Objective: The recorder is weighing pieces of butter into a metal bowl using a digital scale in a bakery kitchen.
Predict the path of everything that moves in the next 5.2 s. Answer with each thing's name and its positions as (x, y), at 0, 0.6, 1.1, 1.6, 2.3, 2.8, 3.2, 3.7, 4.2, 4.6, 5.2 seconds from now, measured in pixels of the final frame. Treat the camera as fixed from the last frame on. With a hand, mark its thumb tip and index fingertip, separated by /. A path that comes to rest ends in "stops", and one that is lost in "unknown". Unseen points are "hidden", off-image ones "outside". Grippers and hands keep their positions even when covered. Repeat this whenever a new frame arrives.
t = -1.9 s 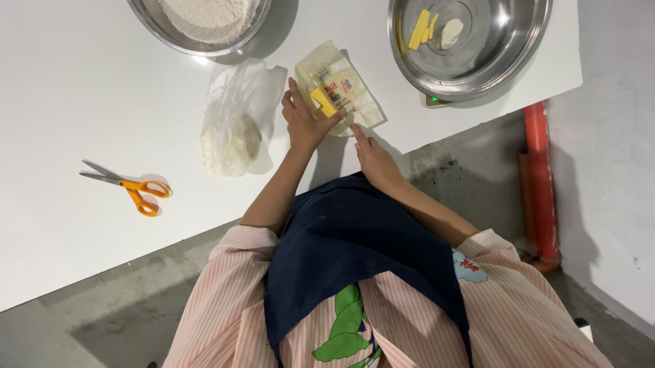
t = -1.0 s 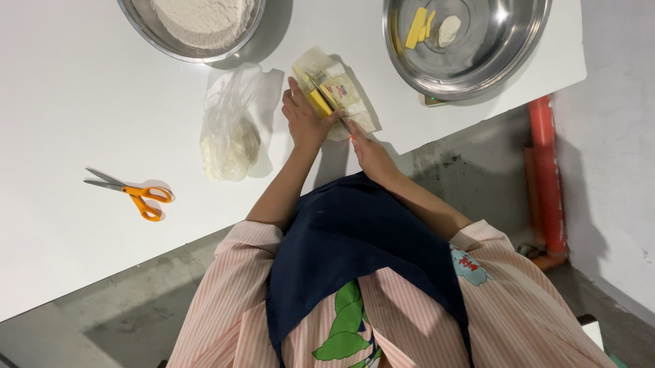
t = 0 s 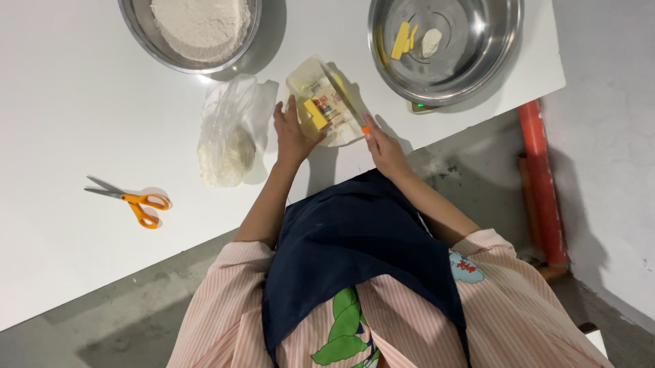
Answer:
orange-handled knife: (359, 119) (354, 119) (354, 128) (350, 132) (350, 132) (351, 130) (350, 130) (347, 131) (348, 131) (351, 132) (352, 120)
thin butter slice: (340, 83) (328, 92) (332, 103) (324, 108) (324, 106) (324, 104) (326, 101) (325, 105) (324, 103) (322, 102) (307, 98)
small butter piece: hidden hidden hidden hidden hidden hidden hidden hidden (307, 91) (291, 76) (373, 44)
left hand: (324, 134)/(291, 97) (322, 107)/(321, 92) (324, 111)/(322, 101) (323, 118)/(323, 102) (329, 114)/(325, 101) (324, 113)/(321, 100) (322, 99)/(318, 90) (322, 97)/(316, 83) (315, 96)/(309, 90) (304, 79)/(297, 74) (372, 42)/(370, 34)

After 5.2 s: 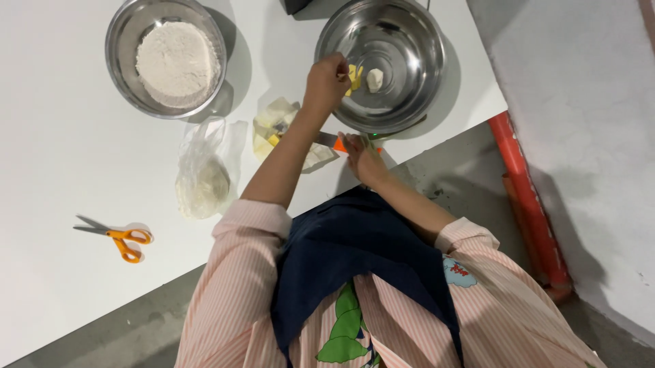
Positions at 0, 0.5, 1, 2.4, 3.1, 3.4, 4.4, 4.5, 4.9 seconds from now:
orange-handled knife: (333, 141) (320, 138) (320, 138) (286, 142) (282, 146) (278, 147) stops
thin butter slice: (292, 128) (281, 126) hidden (271, 122) (267, 123) (262, 123) (268, 127) stops
left hand: (346, 76)/(343, 69) (343, 76)/(338, 67) (325, 65)/(324, 55) (262, 133)/(250, 119) (261, 134)/(249, 119) (261, 133)/(244, 117) (264, 134)/(255, 120) stops
right hand: (350, 159)/(342, 133) (350, 170)/(340, 149) (355, 171)/(343, 160) (323, 161)/(322, 144) (317, 167)/(319, 153) stops

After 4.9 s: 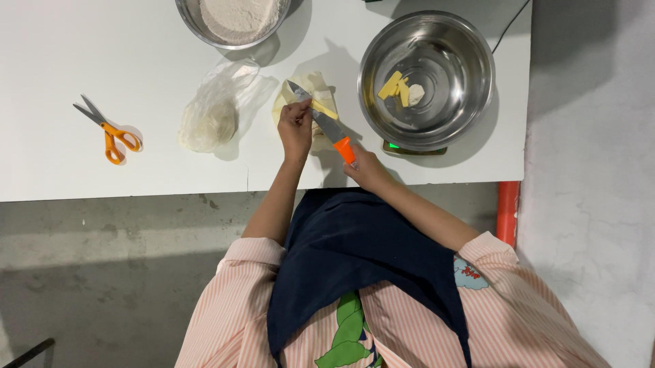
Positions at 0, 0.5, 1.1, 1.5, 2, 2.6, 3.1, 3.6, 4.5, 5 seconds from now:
orange-handled knife: (335, 134) (337, 140) (339, 139) (340, 139) (341, 140) (347, 141) (347, 148) (342, 148) (341, 140) (344, 140)
small butter piece: hidden hidden hidden hidden hidden (332, 99) (412, 95) (420, 95) stops
left hand: (308, 113)/(309, 99) (321, 119)/(327, 100) (325, 125)/(329, 118) (319, 117)/(323, 110) (316, 123)/(315, 114) (326, 108)/(324, 98) (404, 101)/(407, 96) (402, 91)/(418, 75) (310, 116)/(321, 102) (315, 118)/(318, 103)
right hand: (343, 165)/(350, 154) (349, 164)/(353, 149) (352, 166)/(356, 153) (353, 165)/(358, 152) (354, 166)/(359, 153) stops

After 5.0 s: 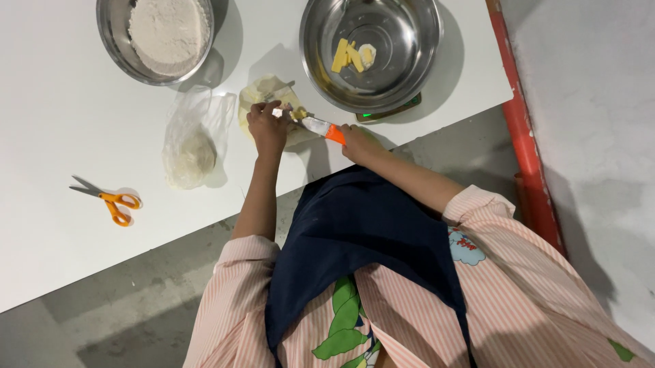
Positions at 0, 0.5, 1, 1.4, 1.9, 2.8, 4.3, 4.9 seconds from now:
orange-handled knife: (320, 127) (328, 127) (335, 131) (335, 132) (333, 129) (334, 128) (331, 128) (327, 130)
thin butter slice: (300, 113) hidden hidden hidden (306, 112) hidden (294, 82) (358, 43)
left hand: (282, 119)/(277, 104) (299, 118)/(313, 107) (303, 115)/(310, 111) (307, 125)/(311, 117) (299, 115)/(304, 106) (295, 114)/(293, 111) (294, 88)/(291, 82) (352, 50)/(363, 35)

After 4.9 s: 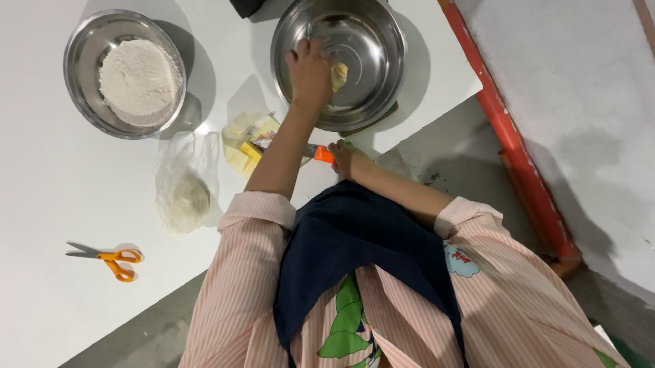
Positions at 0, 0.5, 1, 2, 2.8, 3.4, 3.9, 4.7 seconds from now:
orange-handled knife: (312, 151) (298, 146) (294, 176) (294, 176) (294, 176) (372, 159) (364, 146) (323, 120)
metal bowl with butter pieces: (338, 63) (338, 63) (338, 63) (321, 74) (91, 182) (88, 168) (49, 214) (49, 214)
clear plastic bag with white contents: (186, 187) (186, 187) (186, 187) (186, 187) (186, 187) (186, 187) (186, 187) (233, 188)
butter block in open paper wrapper: (253, 145) (253, 145) (253, 145) (253, 145) (253, 145) (253, 145) (253, 145) (309, 118)
left hand: (326, 70)/(335, 55) (276, 104)/(283, 84) (280, 109)/(281, 84) (303, 133)/(284, 114) (137, 203)/(143, 190) (120, 191)/(135, 180) (284, 154)/(270, 135) (232, 170)/(211, 164)
right hand: (334, 166)/(332, 149) (340, 161)/(335, 149) (376, 140)/(375, 135) (382, 73)/(390, 62) (323, 112)/(318, 104) (405, 168)/(407, 143) (398, 158)/(399, 136) (364, 124)/(364, 104)

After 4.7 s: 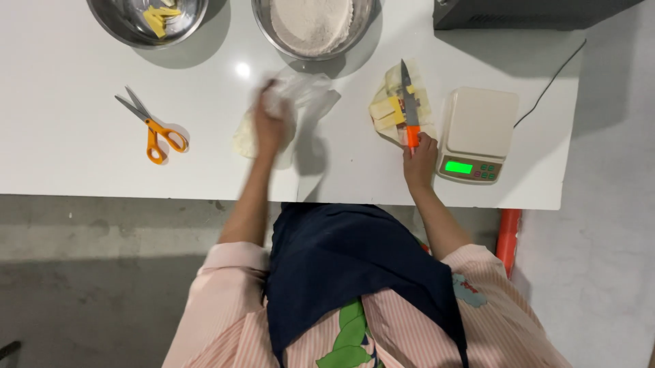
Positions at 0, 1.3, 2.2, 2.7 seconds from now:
orange-handled knife: (411, 117) (445, 85) stops
metal bowl with butter pieces: (146, 5) (146, 5) (231, 1) (273, 7)
metal bowl of flour: (313, 10) (360, 18) (371, 26) (393, 18)
clear plastic bag with white contents: (281, 114) (473, 134) stops
butter block in open paper wrapper: (397, 107) (432, 67) stops
left hand: (286, 100)/(274, 81) (252, 93)/(240, 98) (230, 57)/(224, 56) (271, 141)/(241, 132)
right hand: (407, 148)/(421, 132) (397, 57)/(422, 51) (395, 77)/(419, 71) (371, 132)/(369, 129)

